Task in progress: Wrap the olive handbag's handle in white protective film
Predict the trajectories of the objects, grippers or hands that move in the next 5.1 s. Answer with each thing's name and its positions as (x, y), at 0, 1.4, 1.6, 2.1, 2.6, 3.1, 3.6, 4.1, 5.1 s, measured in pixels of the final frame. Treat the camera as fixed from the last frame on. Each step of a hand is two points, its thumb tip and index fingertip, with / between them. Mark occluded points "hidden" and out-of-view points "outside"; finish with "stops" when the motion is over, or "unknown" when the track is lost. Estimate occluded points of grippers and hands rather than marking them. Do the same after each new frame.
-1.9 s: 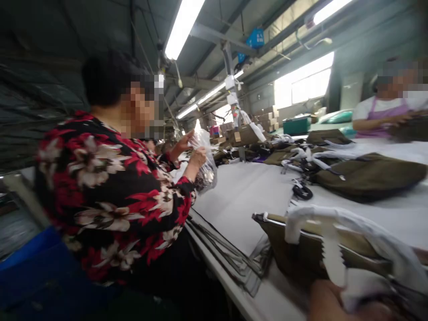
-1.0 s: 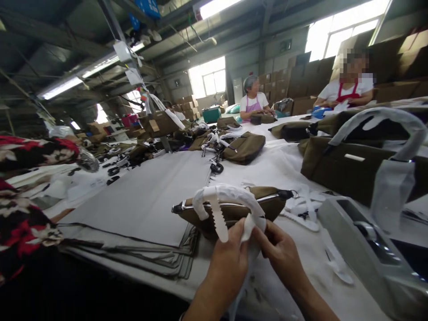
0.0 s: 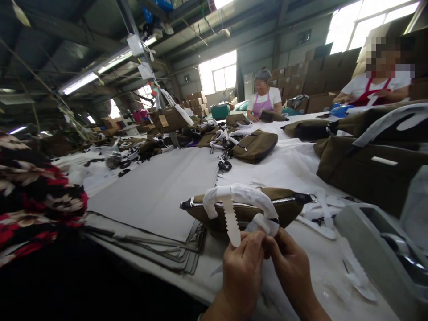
olive handbag with wrapped handles: (244, 212) (247, 215) (229, 210) (223, 208) (225, 210) (231, 209) (231, 208) (227, 206) (228, 210)
white protective film strip: (261, 236) (260, 258) (258, 256) (258, 251) (259, 249) (257, 247) (254, 245) (258, 253) (256, 244)
piece of clear tape: hidden hidden hidden hidden outside outside outside (392, 318) (265, 226)
left hand: (260, 241)/(266, 232) (266, 245)/(265, 234) (268, 238)/(260, 233) (265, 237)/(256, 230) (265, 236)/(257, 231) (264, 238)/(252, 232) (261, 235)/(248, 230) (266, 237)/(257, 231) (263, 237)/(262, 230)
right hand: (263, 236)/(265, 245) (260, 233)/(260, 238) (325, 243)/(315, 232) outside outside outside outside outside (265, 223)/(273, 228)

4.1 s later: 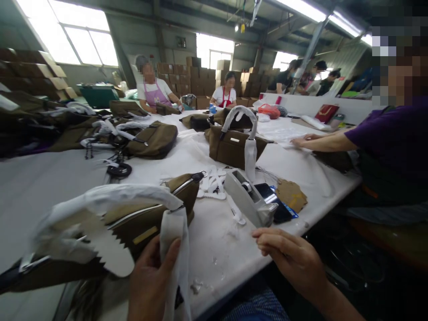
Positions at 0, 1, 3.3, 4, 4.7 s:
olive handbag with wrapped handles: (120, 232) (125, 235) (141, 228) (133, 229) (134, 234)
white protective film strip: (175, 259) (169, 254) (183, 268) (185, 264) (182, 250)
piece of clear tape: (253, 235) (174, 228) hidden hidden hidden
left hand: (179, 237)/(171, 233) (175, 240)/(175, 231) (185, 249)/(182, 235) (185, 232)/(185, 232) (182, 234)/(181, 233)
right hand: (263, 242)/(258, 247) (171, 226)/(183, 223) (187, 226)/(184, 226) (194, 272)/(189, 253) (184, 274)/(188, 285)

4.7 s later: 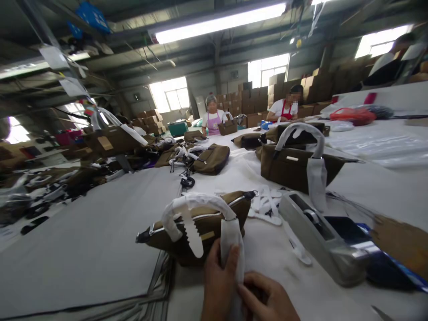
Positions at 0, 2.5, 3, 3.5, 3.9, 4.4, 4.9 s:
olive handbag with wrapped handles: (199, 230) hidden hidden (191, 227) (198, 229) (199, 231) (197, 226)
white protective film strip: (233, 259) hidden hidden (224, 261) (231, 261) (230, 261) (229, 274)
piece of clear tape: hidden (364, 265) (377, 285) (361, 303) (235, 292) (222, 269) hidden
right hand: (235, 282)/(237, 296) (406, 279)/(394, 276) (386, 281)/(377, 284) (363, 306)/(362, 302) (239, 294)/(237, 297) (223, 266)/(228, 274) (241, 263)/(245, 272)

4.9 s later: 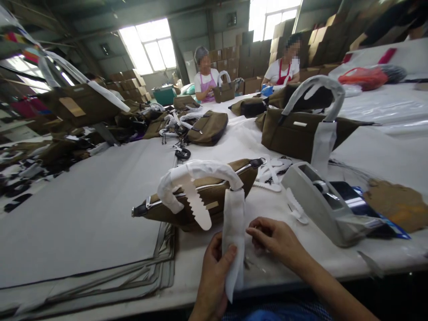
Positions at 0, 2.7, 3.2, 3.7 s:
olive handbag with wrapped handles: (199, 198) hidden hidden (223, 190)
white protective film strip: (234, 239) (255, 216) stops
right hand: (246, 229)/(249, 236) (387, 179)/(394, 188) (419, 169)/(409, 176) unknown

